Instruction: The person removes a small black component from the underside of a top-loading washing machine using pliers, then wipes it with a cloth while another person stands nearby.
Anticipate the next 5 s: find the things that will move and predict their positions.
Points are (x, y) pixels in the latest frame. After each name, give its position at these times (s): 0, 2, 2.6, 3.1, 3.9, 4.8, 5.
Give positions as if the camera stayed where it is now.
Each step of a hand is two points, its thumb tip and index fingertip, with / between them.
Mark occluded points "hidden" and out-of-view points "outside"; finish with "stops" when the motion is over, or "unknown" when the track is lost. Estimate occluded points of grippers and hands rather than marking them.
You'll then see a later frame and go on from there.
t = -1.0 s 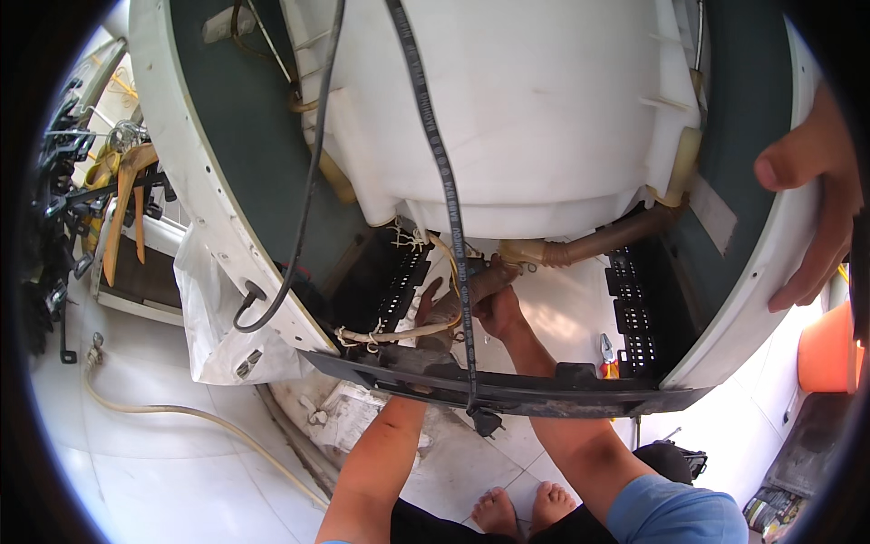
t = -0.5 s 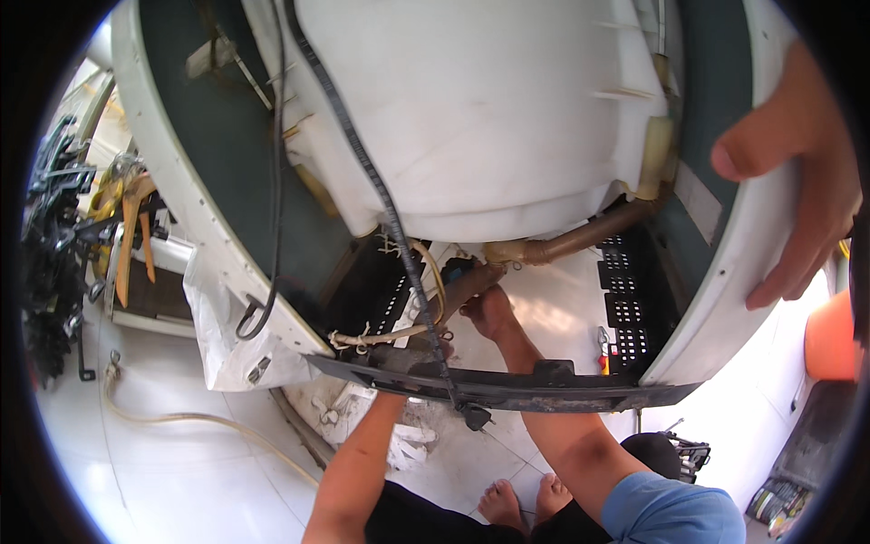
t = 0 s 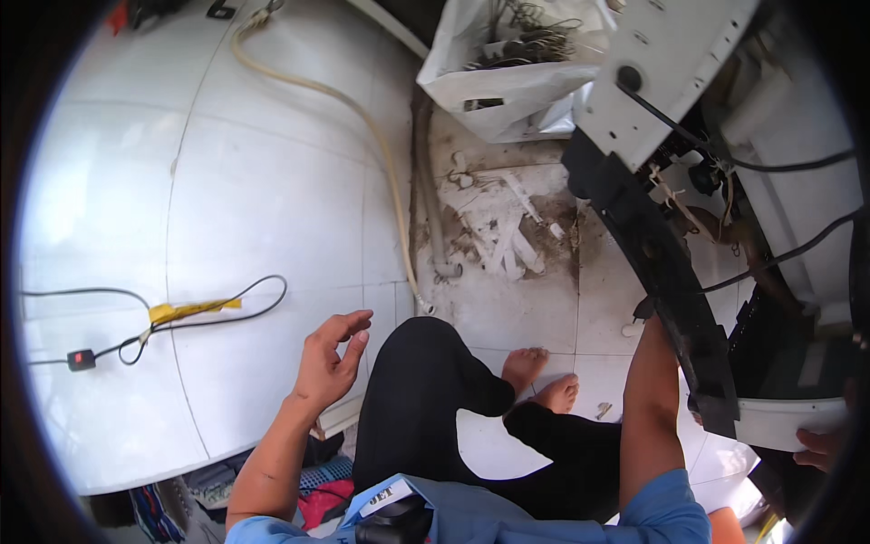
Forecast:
small black drain motor with blue label: (705, 177) (705, 177) (705, 177) (705, 177) (705, 177) (715, 185) (719, 190)
red and yellow long-nose pliers: hidden hidden (290, 426) (342, 466) (591, 426) (666, 265) (675, 234)
left hand: (367, 337)/(371, 319) (315, 409)/(315, 410) (271, 409)/(271, 406) (354, 427)/(371, 416) (625, 235)/(632, 239) (689, 157)/(700, 166) (689, 155)/(700, 167)
right hand: (671, 258)/(667, 256) (206, 415)/(187, 416) (217, 427)/(204, 425) (358, 448)/(394, 418) (569, 441)/(569, 446) (662, 259)/(664, 260) (667, 240)/(668, 237)

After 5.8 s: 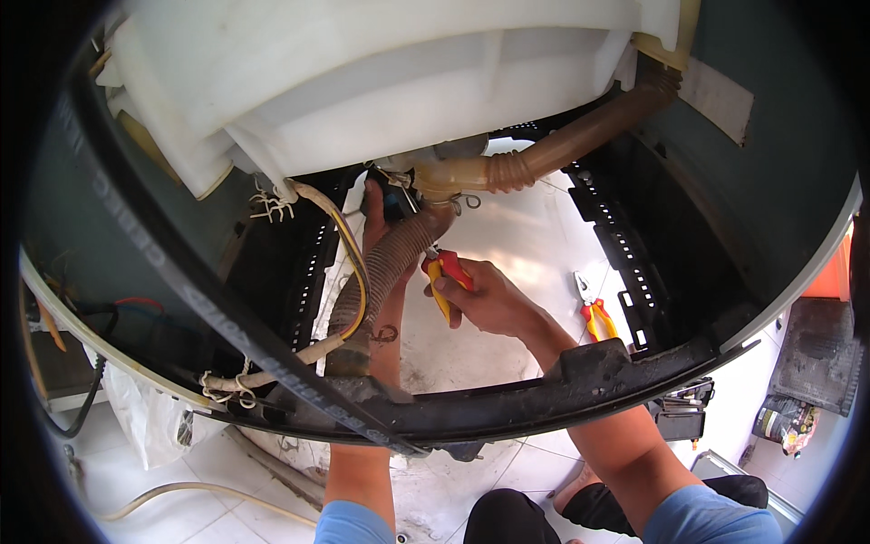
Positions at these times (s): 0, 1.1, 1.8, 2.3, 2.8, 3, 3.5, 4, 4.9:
small black drain motor with blue label: (394, 199) (374, 204) (359, 211) (362, 206) (367, 206) (366, 204) (368, 193) (364, 201) (404, 341)
red and yellow long-nose pliers: (440, 265) (420, 275) (412, 272) (411, 271) (420, 267) (421, 263) (418, 267) (425, 272) (450, 284)
left hand: (363, 184)/(399, 172) (337, 188)/(371, 185) (327, 197)/(366, 186) (332, 191)/(368, 196) (335, 189)/(370, 184) (333, 185)/(371, 183) (333, 168)/(368, 159) (337, 184)/(366, 173) (388, 203)/(393, 192)
right hand: (435, 279)/(432, 285) (417, 288)/(413, 298) (406, 284)/(405, 289) (406, 309)/(398, 297) (415, 306)/(402, 293) (420, 297)/(403, 289) (426, 304)/(420, 279) (441, 300)/(433, 278) (454, 317)/(444, 300)

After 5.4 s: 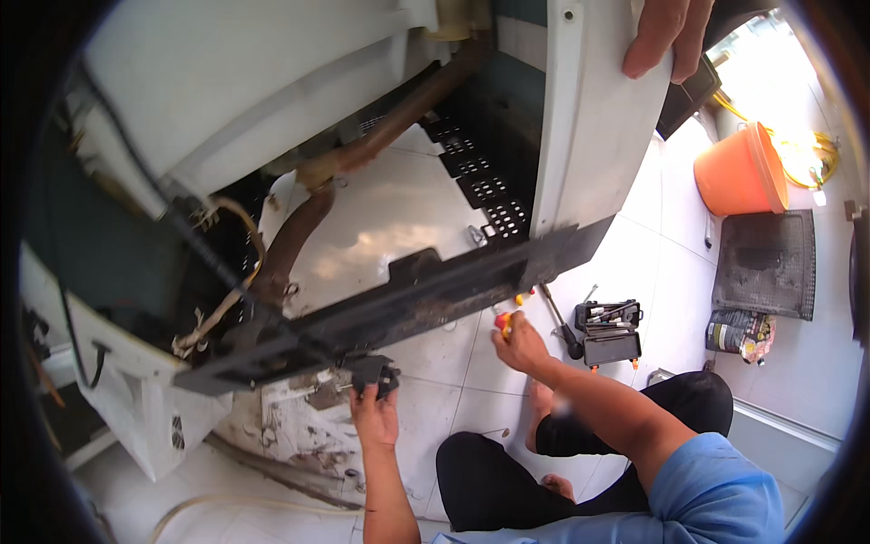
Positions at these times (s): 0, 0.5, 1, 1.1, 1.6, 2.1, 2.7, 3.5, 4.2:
small black drain motor with blue label: (372, 374) outside outside outside outside outside outside outside outside
left hand: (375, 379)/(362, 362) (438, 539)/(385, 507) outside outside outside outside outside outside outside
right hand: (491, 334)/(511, 321) (530, 288)/(547, 273) outside outside outside unknown

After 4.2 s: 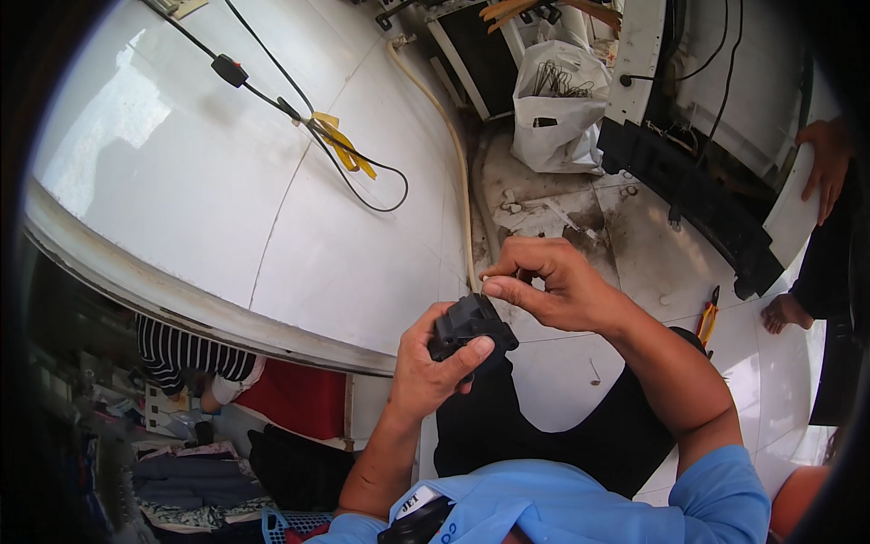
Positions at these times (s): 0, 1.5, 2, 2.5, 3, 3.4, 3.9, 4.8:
small black drain motor with blue label: (472, 335) (489, 344) (499, 268) (742, 360) (685, 493) (691, 500) stops
red and yellow combination pliers: (708, 316) (708, 316) (708, 316) (708, 316) (708, 316) (708, 316) (708, 343) (711, 379)
left hand: (490, 336)/(478, 319) (506, 350)/(492, 337) (432, 287)/(478, 267) (414, 306)/(409, 274) (375, 302)/(371, 280) (298, 293)/(281, 277) (304, 292)/(291, 279) (335, 280)/(324, 262)
right hand: (486, 290)/(496, 286) (502, 275)/(547, 277) (476, 290)/(487, 264) (725, 371)/(735, 357) (688, 478)/(692, 500) (699, 328)/(715, 320) (688, 359)/(693, 365) (658, 402)/(664, 393)

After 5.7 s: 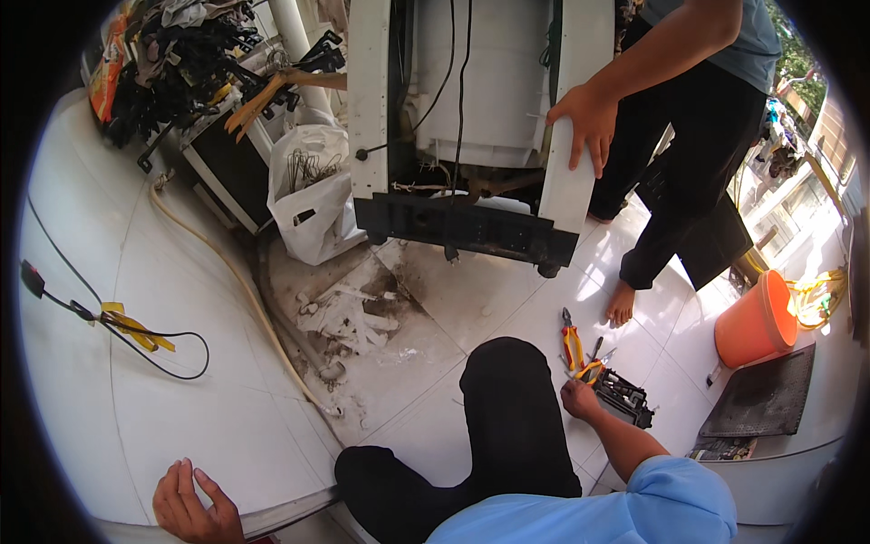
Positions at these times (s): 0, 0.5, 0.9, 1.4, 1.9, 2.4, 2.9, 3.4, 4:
left hand: (200, 484)/(163, 469) (284, 406)/(266, 375) (303, 314)/(333, 299) (266, 290)/(314, 253) (310, 218)/(339, 216) outside (215, 105)/(219, 129) (231, 356)/(241, 358) (269, 309)/(273, 316)
right hand: (560, 393)/(564, 394) (561, 385)/(561, 383) (359, 375)/(334, 322) (376, 312)/(381, 308) (408, 363)/(406, 362) (657, 281)/(643, 286) unknown

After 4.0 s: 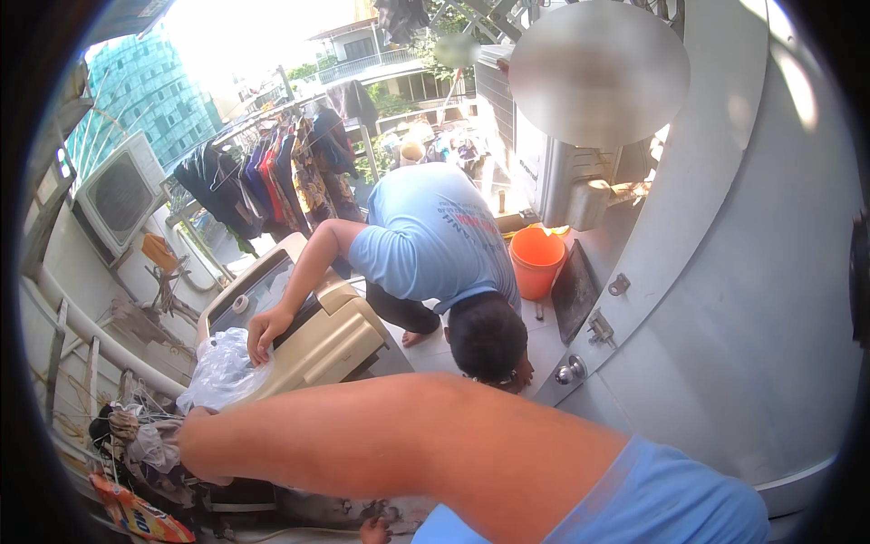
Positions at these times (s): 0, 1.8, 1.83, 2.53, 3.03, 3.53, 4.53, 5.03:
small black drain motor with blue label: hidden (325, 193) (326, 190) (368, 195) (396, 240) (389, 279) (316, 255) (252, 242)
clear plastic bag: (224, 369) (224, 369) (224, 369) (224, 369) (255, 323) (251, 337) (258, 364) (260, 369)
left hand: (385, 513)/(383, 515) (489, 543)/outside (481, 540)/outside (369, 319)/(350, 289) (270, 335)/(253, 347) (247, 360)/(244, 371) (248, 390)/(238, 388) (244, 386)/(233, 387)
right hand: (242, 451)/(239, 445) (330, 209)/(306, 172) (328, 207)/(305, 171) (355, 213)/(334, 186) (373, 243)/(342, 222) (349, 248)/(325, 247) (297, 219)/(296, 232) (245, 221)/(246, 230)

